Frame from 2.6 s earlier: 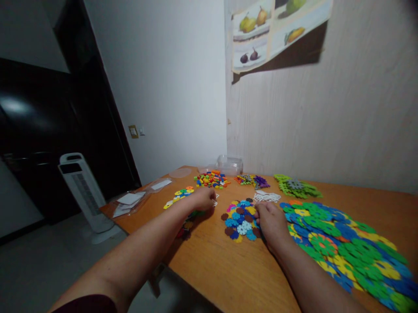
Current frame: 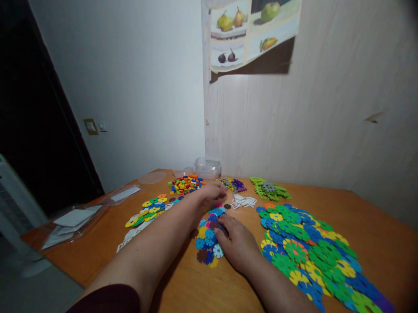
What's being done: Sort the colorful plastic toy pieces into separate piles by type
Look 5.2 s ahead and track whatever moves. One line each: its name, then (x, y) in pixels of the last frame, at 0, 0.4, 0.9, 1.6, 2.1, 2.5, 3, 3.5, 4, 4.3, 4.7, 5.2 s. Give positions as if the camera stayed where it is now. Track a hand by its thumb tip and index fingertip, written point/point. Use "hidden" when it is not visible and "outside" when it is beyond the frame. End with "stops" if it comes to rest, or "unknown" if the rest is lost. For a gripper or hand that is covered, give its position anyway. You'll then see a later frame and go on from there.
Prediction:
left hand: (227, 195)/(226, 194) (224, 210)/(228, 211) (220, 213)/(227, 214) (216, 212)/(220, 214) (227, 211)/(232, 216) (228, 212)/(230, 218) (209, 203)/(212, 204) (154, 204)/(156, 206) (123, 212)/(129, 217) (123, 209)/(133, 215) (127, 207)/(139, 213) unknown
right hand: (218, 229)/(216, 222) (218, 228)/(216, 224) (218, 229)/(215, 225) (230, 219)/(224, 216) (237, 215)/(232, 210) (237, 215)/(232, 210) (235, 215)/(231, 211) (234, 217)/(231, 215) (237, 216)/(234, 213) (240, 216)/(236, 210) (207, 235)/(208, 223) (172, 227)/(171, 222)

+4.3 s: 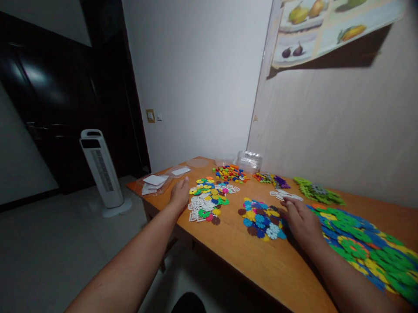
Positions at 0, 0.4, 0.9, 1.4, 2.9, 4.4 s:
small pink flower disc: (225, 190) (225, 190) (225, 190) (225, 190) (225, 190) (245, 199)
right hand: (289, 204)/(282, 200) (261, 211)/(258, 203) (225, 199)/(222, 197) (216, 196)/(216, 197) (252, 196)/(259, 202) (246, 194)/(249, 200)

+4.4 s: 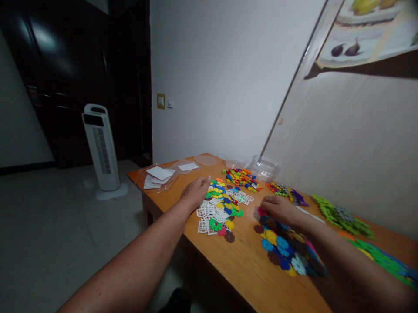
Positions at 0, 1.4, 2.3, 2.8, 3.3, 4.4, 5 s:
small pink flower disc: (261, 211) (271, 227) stops
white lattice piece: (249, 199) (283, 201) hidden hidden hidden hidden hidden
white lattice piece: (244, 202) (244, 202) (265, 198) (276, 197) hidden hidden hidden
white lattice piece: hidden hidden hidden (243, 193) (243, 193) (282, 201) hidden
right hand: (263, 206)/(266, 214) (284, 198)/(287, 206) unknown

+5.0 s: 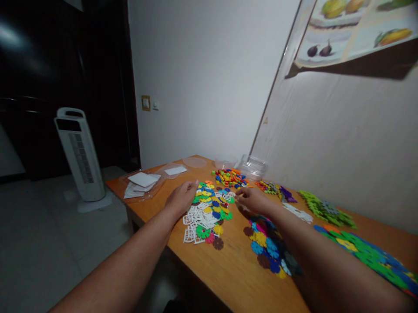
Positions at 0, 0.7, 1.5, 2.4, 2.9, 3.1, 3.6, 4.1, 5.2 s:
white lattice piece: (233, 195) (237, 196) (246, 197) hidden hidden hidden hidden hidden hidden
white lattice piece: hidden hidden (231, 200) (231, 194) (284, 204) (282, 208) hidden hidden hidden
right hand: (238, 199)/(237, 198) (242, 193)/(245, 199) (248, 198)/(248, 199) (231, 195)/(234, 193) (284, 197)/(287, 203) (292, 199)/(292, 204) (258, 225)/(251, 214) (260, 232)/(254, 219) (228, 210)/(227, 211)

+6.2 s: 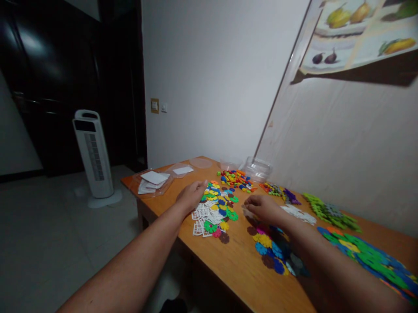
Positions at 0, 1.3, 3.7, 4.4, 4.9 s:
right hand: (248, 207)/(246, 209) (238, 211)/(232, 209) (243, 176)/(243, 176) (232, 199)/(223, 198) (239, 202)/(241, 201)

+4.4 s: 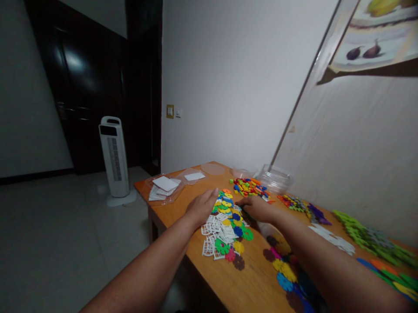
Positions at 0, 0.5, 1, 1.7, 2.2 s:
green flower disc: (251, 215) (253, 218) (260, 219) outside hidden
right hand: (247, 211)/(236, 210) (254, 215)/(257, 215) (259, 218)/(263, 216) outside (367, 267)/(356, 263)

